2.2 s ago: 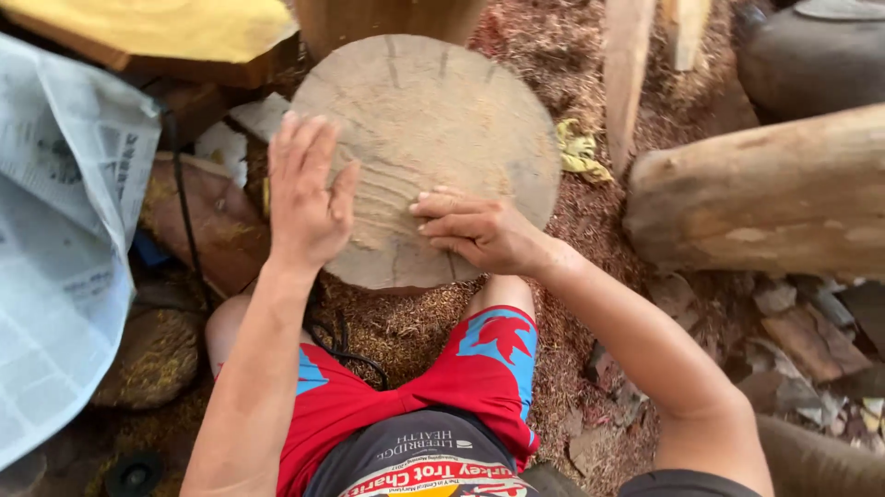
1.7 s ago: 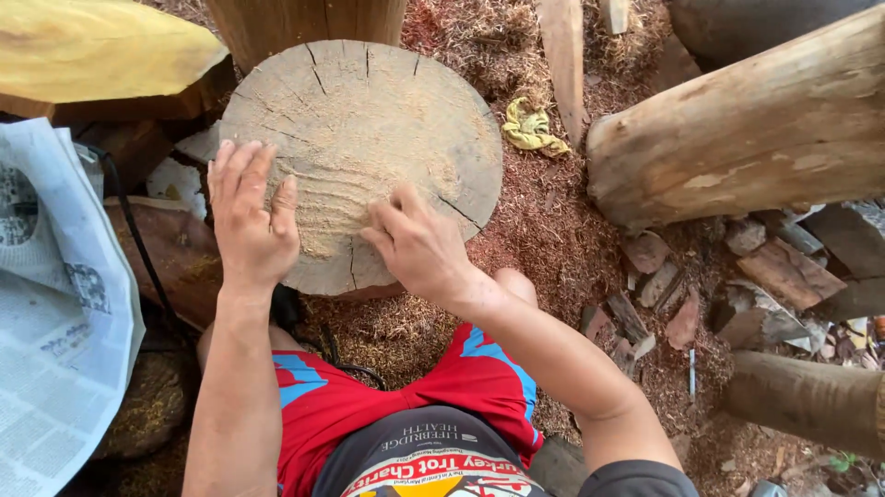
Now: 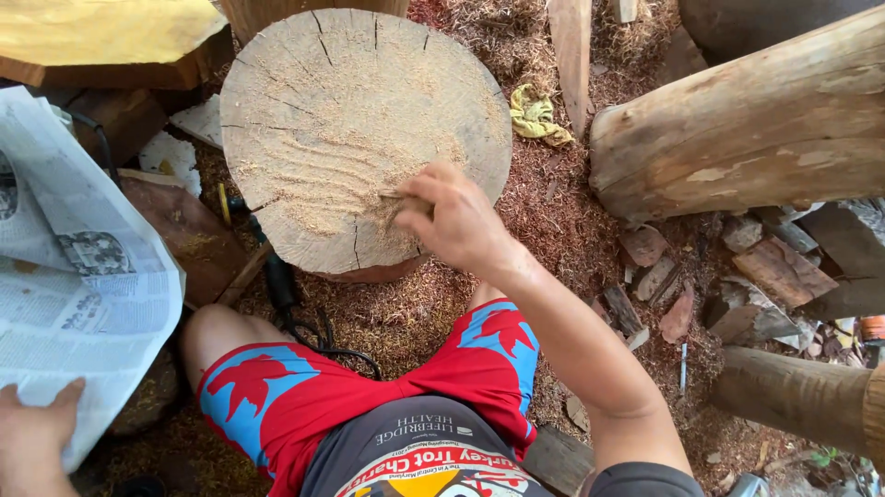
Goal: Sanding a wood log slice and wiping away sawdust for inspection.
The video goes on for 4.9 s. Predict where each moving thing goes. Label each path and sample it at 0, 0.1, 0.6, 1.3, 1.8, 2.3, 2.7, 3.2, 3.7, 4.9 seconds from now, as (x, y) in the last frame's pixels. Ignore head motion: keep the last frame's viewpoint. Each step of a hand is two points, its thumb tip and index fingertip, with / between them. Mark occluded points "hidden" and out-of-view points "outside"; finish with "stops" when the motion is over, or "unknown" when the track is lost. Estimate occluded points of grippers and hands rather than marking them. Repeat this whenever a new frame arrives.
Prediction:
newspaper: (76, 276) (77, 277) (67, 275) (35, 285) (21, 295) (54, 288) (94, 290) (180, 243) stops
small wood chip: (391, 196) (388, 193) hidden hidden hidden hidden (443, 173) stops
left hand: (84, 384)/(15, 396) (89, 377)/(20, 390) (152, 352)/(107, 351) (182, 341)/(133, 324) (152, 370)/(104, 365) (155, 376)/(110, 377) (149, 375)/(102, 376) (251, 262)/(207, 238) (387, 200)/(344, 162) (390, 201)/(343, 172)
right hand: (400, 219)/(405, 195) (396, 225)/(408, 181) (415, 203)/(418, 190) (360, 208)/(369, 189) (339, 206)/(341, 191) (410, 173)/(410, 163) (451, 168)/(467, 130) (458, 183)/(458, 173) (476, 184)/(473, 166) (504, 231)/(478, 178)

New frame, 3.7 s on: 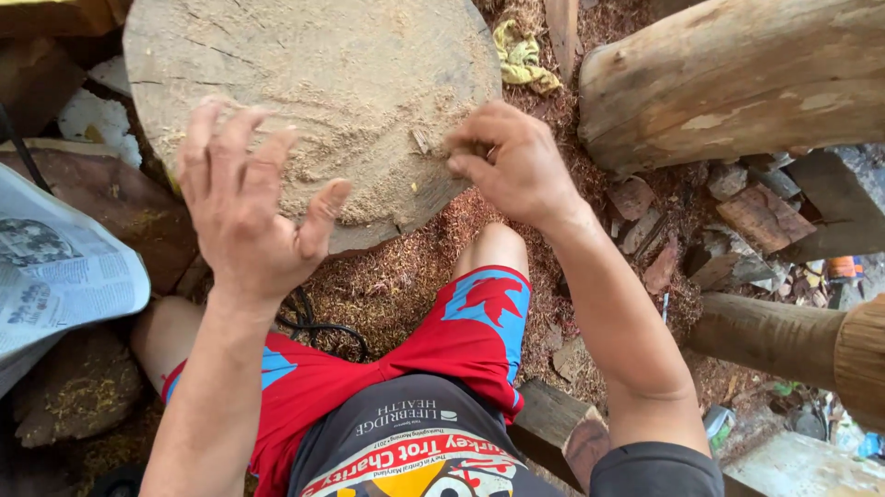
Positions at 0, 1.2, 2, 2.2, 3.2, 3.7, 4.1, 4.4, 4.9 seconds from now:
left hand: (350, 181)/(295, 137) (354, 181)/(296, 148) (352, 181)/(291, 145) (348, 181)/(289, 143) (381, 141)/(351, 127) (142, 168)/(135, 168) (320, 307)/(321, 301) (325, 310)/(316, 302) (278, 287)/(265, 282)
right hand: (455, 156)/(451, 135) (488, 206)/(457, 148) (484, 211)/(450, 117) (507, 179)/(446, 93) (368, 268)/(421, 137) (284, 245)/(326, 133) (132, 113)/(165, 8) (305, 327)/(266, 210) (267, 355)/(231, 233)

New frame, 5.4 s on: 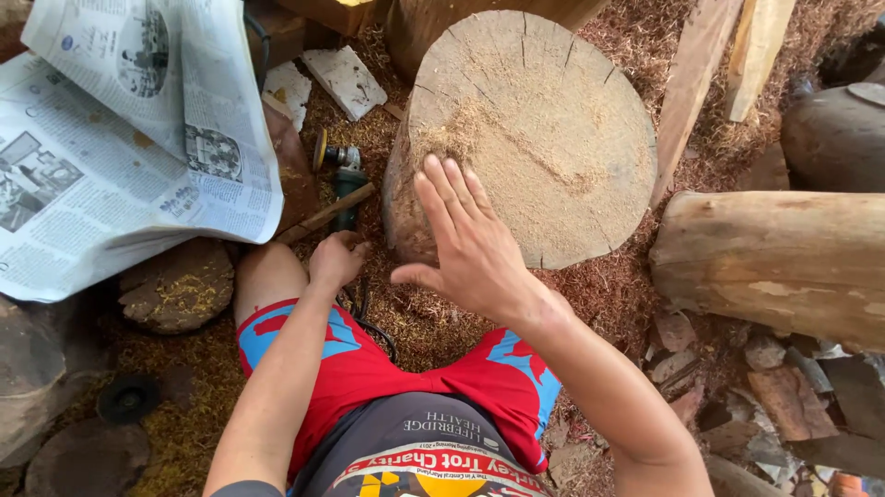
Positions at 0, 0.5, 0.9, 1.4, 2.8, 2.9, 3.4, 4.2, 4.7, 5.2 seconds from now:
left hand: (367, 245)/(357, 237) (366, 246)/(356, 239) (358, 240)/(350, 232) (341, 260)/(310, 248) (390, 409)/(357, 417) (390, 408)/(357, 417) (386, 404)/(355, 416) (386, 403)/(354, 418) stops
right hand: (394, 282)/(428, 175) (409, 271)/(432, 154) (405, 296)/(431, 184) (404, 212)/(436, 119) (351, 118)/(378, 41) (343, 114)/(361, 39) (414, 152)/(440, 74) (365, 31)/outside (377, 12)/outside outside

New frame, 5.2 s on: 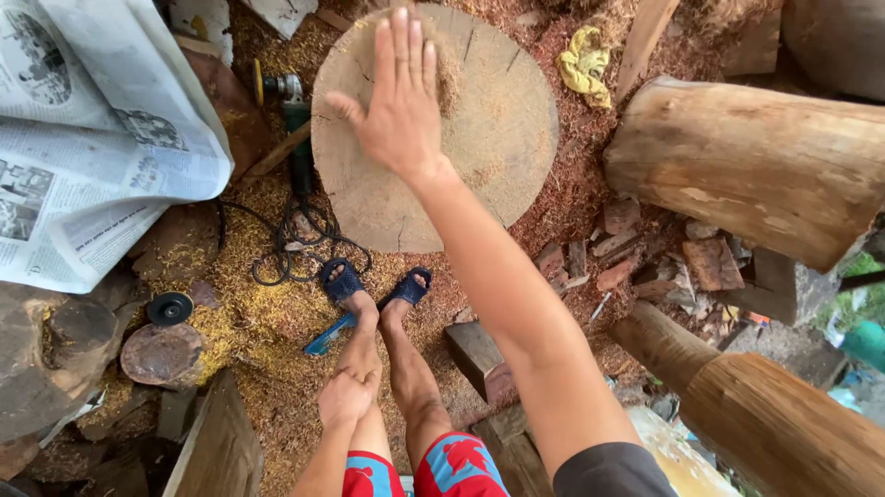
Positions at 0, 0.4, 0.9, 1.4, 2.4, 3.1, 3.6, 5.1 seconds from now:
left hand: (372, 373)/(354, 378) (372, 374)/(355, 380) (374, 375)/(355, 380) (372, 374)/(355, 376) (374, 370)/(355, 377) (313, 132)/(309, 155) (311, 125)/(309, 156) (318, 121)/(313, 150)
right hand: (326, 100)/(387, 23) (388, 71)/(461, 6) (373, 104)/outside (361, 182)/(394, 93) (378, 101)/(435, 19) (409, 22)/(413, 24) (396, 24)/(409, 31) (360, 112)/(392, 23)

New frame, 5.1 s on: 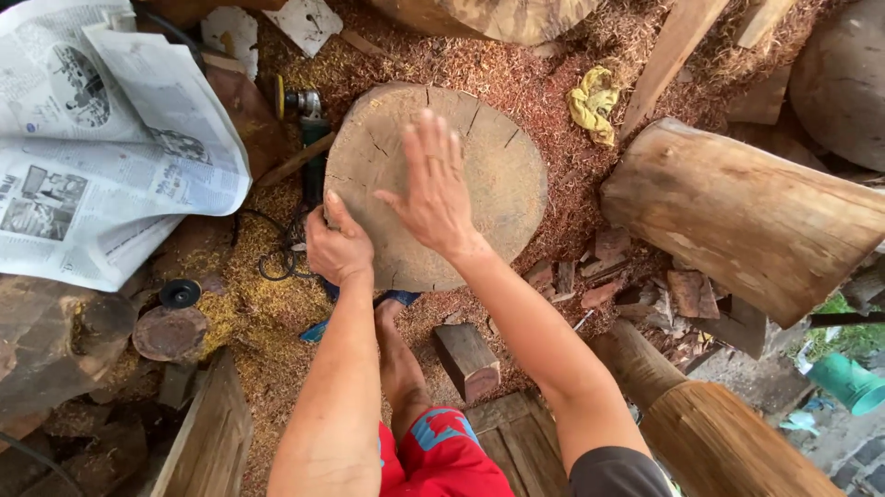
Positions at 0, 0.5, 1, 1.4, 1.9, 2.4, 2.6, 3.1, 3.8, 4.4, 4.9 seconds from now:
right hand: (371, 195)/(408, 122) (393, 212)/(440, 150) (428, 189)/(489, 140) (396, 159)/(459, 104) (399, 179)/(438, 111) (418, 172)/(475, 109) (414, 220)/(456, 149) (414, 197)/(459, 123) (417, 242)/(447, 171) (421, 177)/(462, 106) (388, 185)/(418, 105)

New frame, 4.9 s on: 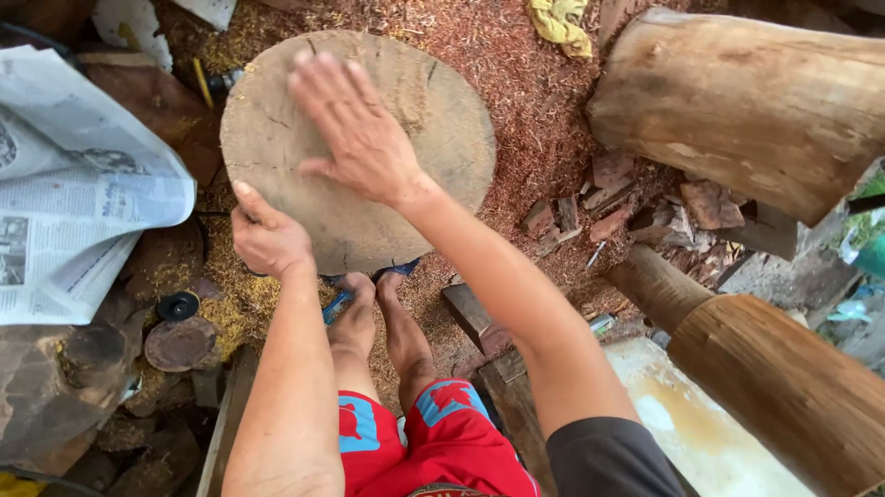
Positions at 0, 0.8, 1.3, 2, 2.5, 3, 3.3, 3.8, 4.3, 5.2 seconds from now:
right hand: (293, 173)/(304, 72) (354, 160)/(412, 83) (374, 178)/(415, 95) (386, 163)/(427, 79) (404, 181)/(449, 108) (391, 157)/(447, 85) (389, 153)/(431, 71) (371, 145)/(404, 56) (387, 154)/(436, 71) (376, 178)/(402, 97)

